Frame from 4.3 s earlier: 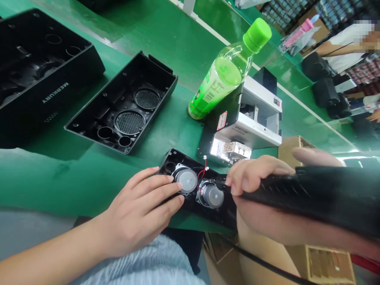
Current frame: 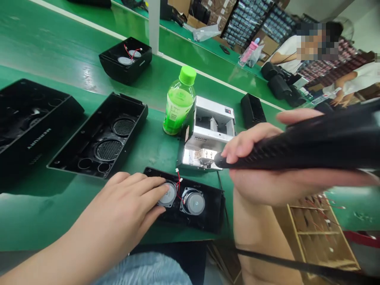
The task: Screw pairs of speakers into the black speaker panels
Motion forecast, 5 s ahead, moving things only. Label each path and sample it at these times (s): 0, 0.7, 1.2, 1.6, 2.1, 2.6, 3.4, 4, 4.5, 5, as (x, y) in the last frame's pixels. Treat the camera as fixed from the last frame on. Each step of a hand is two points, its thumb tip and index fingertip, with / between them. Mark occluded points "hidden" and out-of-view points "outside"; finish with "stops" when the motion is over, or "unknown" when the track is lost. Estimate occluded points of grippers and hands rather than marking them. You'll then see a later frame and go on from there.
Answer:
black electric screwdriver: (303, 147) (311, 179) (285, 173) (262, 168) hidden hidden (256, 166) (285, 151) (317, 134) (328, 185)
left hand: (165, 201)/(170, 190) (167, 199)/(171, 188) (167, 198)/(172, 189) (169, 198)/(172, 188) (175, 200)/(172, 189) (175, 198)/(172, 190) (172, 197)/(173, 189) (167, 197)/(171, 186) (155, 210)/(161, 182) (156, 214)/(157, 182)

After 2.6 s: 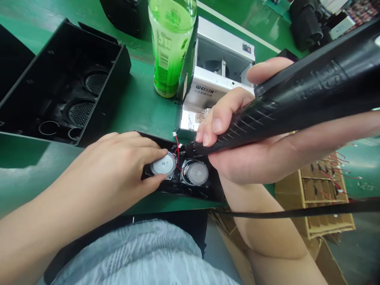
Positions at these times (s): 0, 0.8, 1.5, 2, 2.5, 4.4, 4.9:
black panel with two speakers: (179, 169) (179, 168) (179, 172) (174, 171) stops
left hand: (169, 170)/(166, 161) (166, 169)/(168, 161) (161, 169)/(165, 157) (145, 183)/(146, 150) (147, 187)/(142, 151) (155, 192)/(146, 164) (156, 191)/(150, 166)

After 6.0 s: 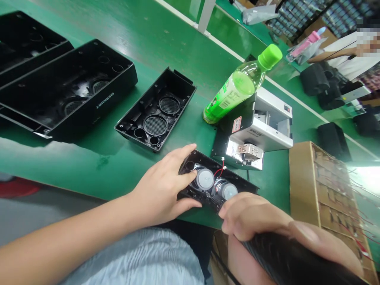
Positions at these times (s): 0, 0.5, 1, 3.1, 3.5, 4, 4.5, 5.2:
black electric screwdriver: (285, 257) (321, 256) (328, 274) outside outside outside outside (332, 163)
black panel with two speakers: (215, 185) (220, 188) (219, 187) (223, 186) (235, 191) (233, 193) (231, 193) (230, 190)
left hand: (200, 199)/(197, 175) (208, 181)/(207, 183) (198, 181)/(204, 182) (195, 194)/(199, 151) (204, 205)/(207, 154) (200, 205)/(203, 155) (207, 214)/(207, 156) (211, 217)/(210, 157)
right hand: (248, 219)/(246, 243) (266, 211)/(246, 233) (272, 203)/(250, 243) unknown

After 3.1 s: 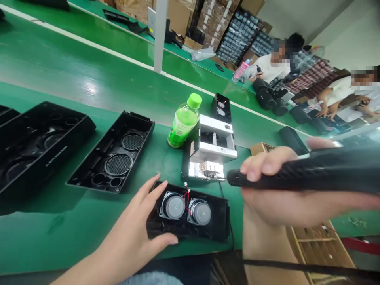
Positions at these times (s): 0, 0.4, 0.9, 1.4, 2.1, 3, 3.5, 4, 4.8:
black electric screwdriver: (309, 174) (290, 153) (308, 190) (270, 189) (223, 187) (249, 190) (302, 209) (316, 153) (256, 178)
black panel with two speakers: (188, 212) (201, 213) (200, 215) (196, 217) (192, 215) (193, 215) (203, 217) (218, 217) (196, 215)
left hand: (170, 226)/(165, 182) (182, 235)/(172, 183) (178, 236)/(170, 184) (184, 244)/(172, 185) (186, 247)/(174, 185) (186, 247)/(171, 184) (192, 206)/(203, 207) (201, 144)/(210, 132) (179, 240)/(174, 181)
right hand: outside/(319, 142) (341, 167)/(262, 133) outside/(318, 154) unknown

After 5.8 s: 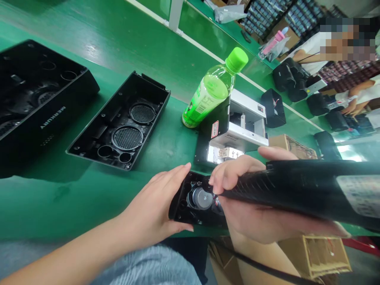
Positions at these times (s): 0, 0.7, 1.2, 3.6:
black panel with two speakers: (212, 203) (213, 205) (218, 204) (217, 212)
left hand: (189, 229)/(190, 166) (192, 225)/(192, 165) (186, 221)/(187, 164) (189, 232)/(187, 168)

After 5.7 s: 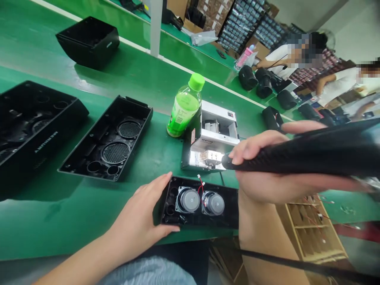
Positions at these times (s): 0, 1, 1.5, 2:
black electric screwdriver: (303, 157) (258, 236) (286, 199) (315, 160)
left hand: (173, 222)/(170, 175) (177, 229)/(173, 174) (182, 236)/(173, 177) (183, 208)/(179, 211)

